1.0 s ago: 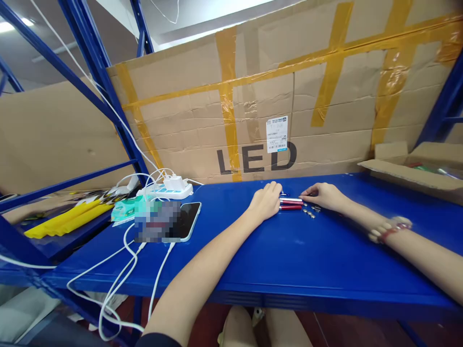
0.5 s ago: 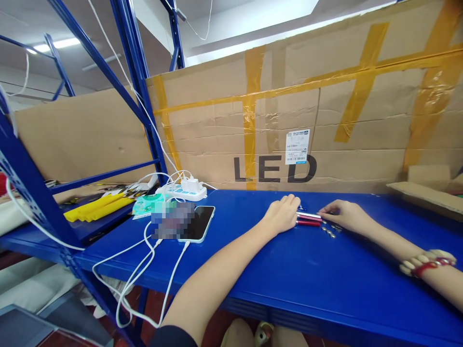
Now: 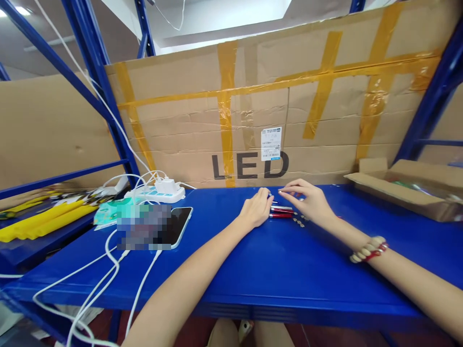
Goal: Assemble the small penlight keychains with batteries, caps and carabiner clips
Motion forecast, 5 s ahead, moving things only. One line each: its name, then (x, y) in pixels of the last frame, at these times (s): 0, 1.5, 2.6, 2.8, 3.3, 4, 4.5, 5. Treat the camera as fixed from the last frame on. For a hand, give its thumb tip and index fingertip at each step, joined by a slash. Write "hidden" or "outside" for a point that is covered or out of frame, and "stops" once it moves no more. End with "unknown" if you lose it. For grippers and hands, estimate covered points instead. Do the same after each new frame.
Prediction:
right hand: (282, 193)/(279, 193) (297, 185)/(295, 184) (303, 192)/(292, 190) (307, 188)/(296, 185) (287, 200)/(280, 202) (299, 193)/(297, 194) (294, 205)/(294, 206) (295, 197)/(295, 196)

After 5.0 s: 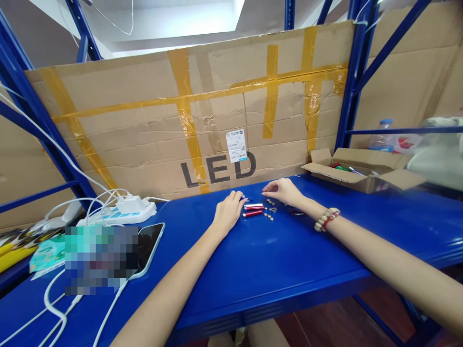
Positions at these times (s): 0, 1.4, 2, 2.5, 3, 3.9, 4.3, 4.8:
silver button battery: hidden (265, 200) (264, 190) (277, 164) (258, 178) (246, 193) hidden hidden
right hand: (263, 194)/(263, 193) (267, 202)/(267, 202) (263, 189)/(263, 192) (277, 162)/(274, 165) (260, 178)/(258, 179) (247, 194)/(247, 197) (275, 180)/(272, 180) (269, 188)/(266, 190)

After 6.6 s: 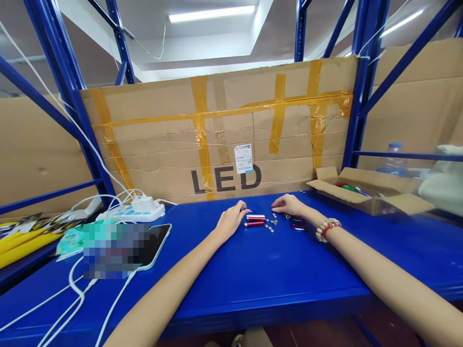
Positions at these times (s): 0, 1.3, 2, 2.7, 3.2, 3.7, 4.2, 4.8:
left hand: (248, 210)/(247, 210) (253, 218)/(248, 214) stops
right hand: (273, 210)/(271, 209) (253, 209)/(254, 208) (253, 207)/(252, 206) (253, 210)/(252, 207) (253, 208)/(251, 205) (254, 206)/(251, 202) (255, 205)/(254, 201) (253, 208)/(252, 205)

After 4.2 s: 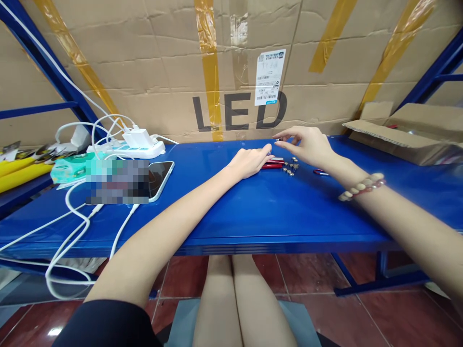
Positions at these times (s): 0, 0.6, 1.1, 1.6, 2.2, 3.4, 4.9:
blue penlight barrel: (270, 150) (269, 152) (266, 148) (264, 145) (272, 150) (265, 144) (256, 141)
left hand: (273, 157)/(267, 152) (272, 158)/(265, 151) (271, 153)/(265, 151) (269, 150)/(265, 150) (271, 153)/(270, 154) (265, 145)/(270, 142) (259, 143)/(260, 140)
right hand: (277, 143)/(274, 138) (274, 146)/(272, 143) (274, 146)/(273, 144) (272, 141)/(267, 142) (276, 149)/(278, 150) (277, 136)/(278, 143) (311, 179)/(303, 175)

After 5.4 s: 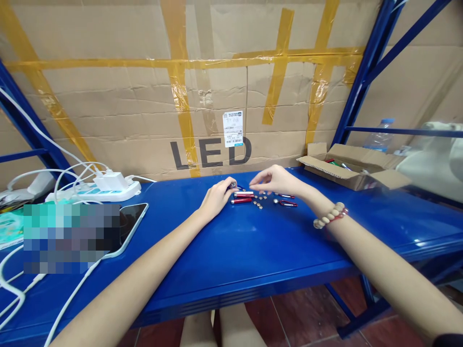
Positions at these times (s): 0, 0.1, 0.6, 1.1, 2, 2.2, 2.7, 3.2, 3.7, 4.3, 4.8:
blue penlight barrel: (234, 185) (235, 185) (230, 180) (223, 185) (214, 183) (224, 177) (233, 186) (232, 185) (213, 178) (216, 176) (217, 175)
silver button battery: (251, 186) (246, 181) (244, 180) hidden hidden hidden hidden hidden hidden hidden hidden
left hand: (237, 188)/(237, 188) (238, 189)/(240, 189) (233, 185)/(234, 177) (224, 190)/(228, 188) (213, 183)/(217, 183) (225, 181)/(227, 180) (234, 190)/(234, 189) (234, 190)/(234, 189) (215, 179)/(216, 179) (220, 181)/(219, 181) (221, 179)/(220, 182)
right hand: (252, 189)/(249, 190) (247, 183)/(246, 184) (245, 182)/(245, 181) (240, 194)/(240, 194) (241, 184)/(241, 184) (242, 179)/(240, 178) (238, 185)/(236, 185) (237, 189)/(236, 188) (225, 189)/(228, 189) (224, 197)/(229, 198) (223, 184)/(228, 185)

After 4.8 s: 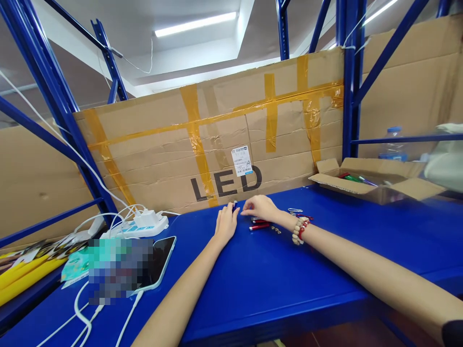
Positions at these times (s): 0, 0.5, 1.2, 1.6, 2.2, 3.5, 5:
blue penlight barrel: (234, 204) (238, 208) (237, 207) (238, 206) (243, 209) (243, 210) (247, 213)
silver button battery: hidden hidden hidden (271, 229) (257, 205) (244, 208) hidden
left hand: (237, 208)/(237, 210) (240, 210)/(242, 215) (240, 208)/(241, 214) (240, 208)/(241, 214) (245, 211)/(245, 212) (244, 211)/(245, 215) (246, 216)/(248, 215)
right hand: (240, 212)/(244, 212) (242, 207)/(241, 208) (276, 241)/(276, 229) (274, 239)/(277, 227) (255, 211)/(257, 209) (245, 208)/(245, 208) (256, 210)/(257, 213)

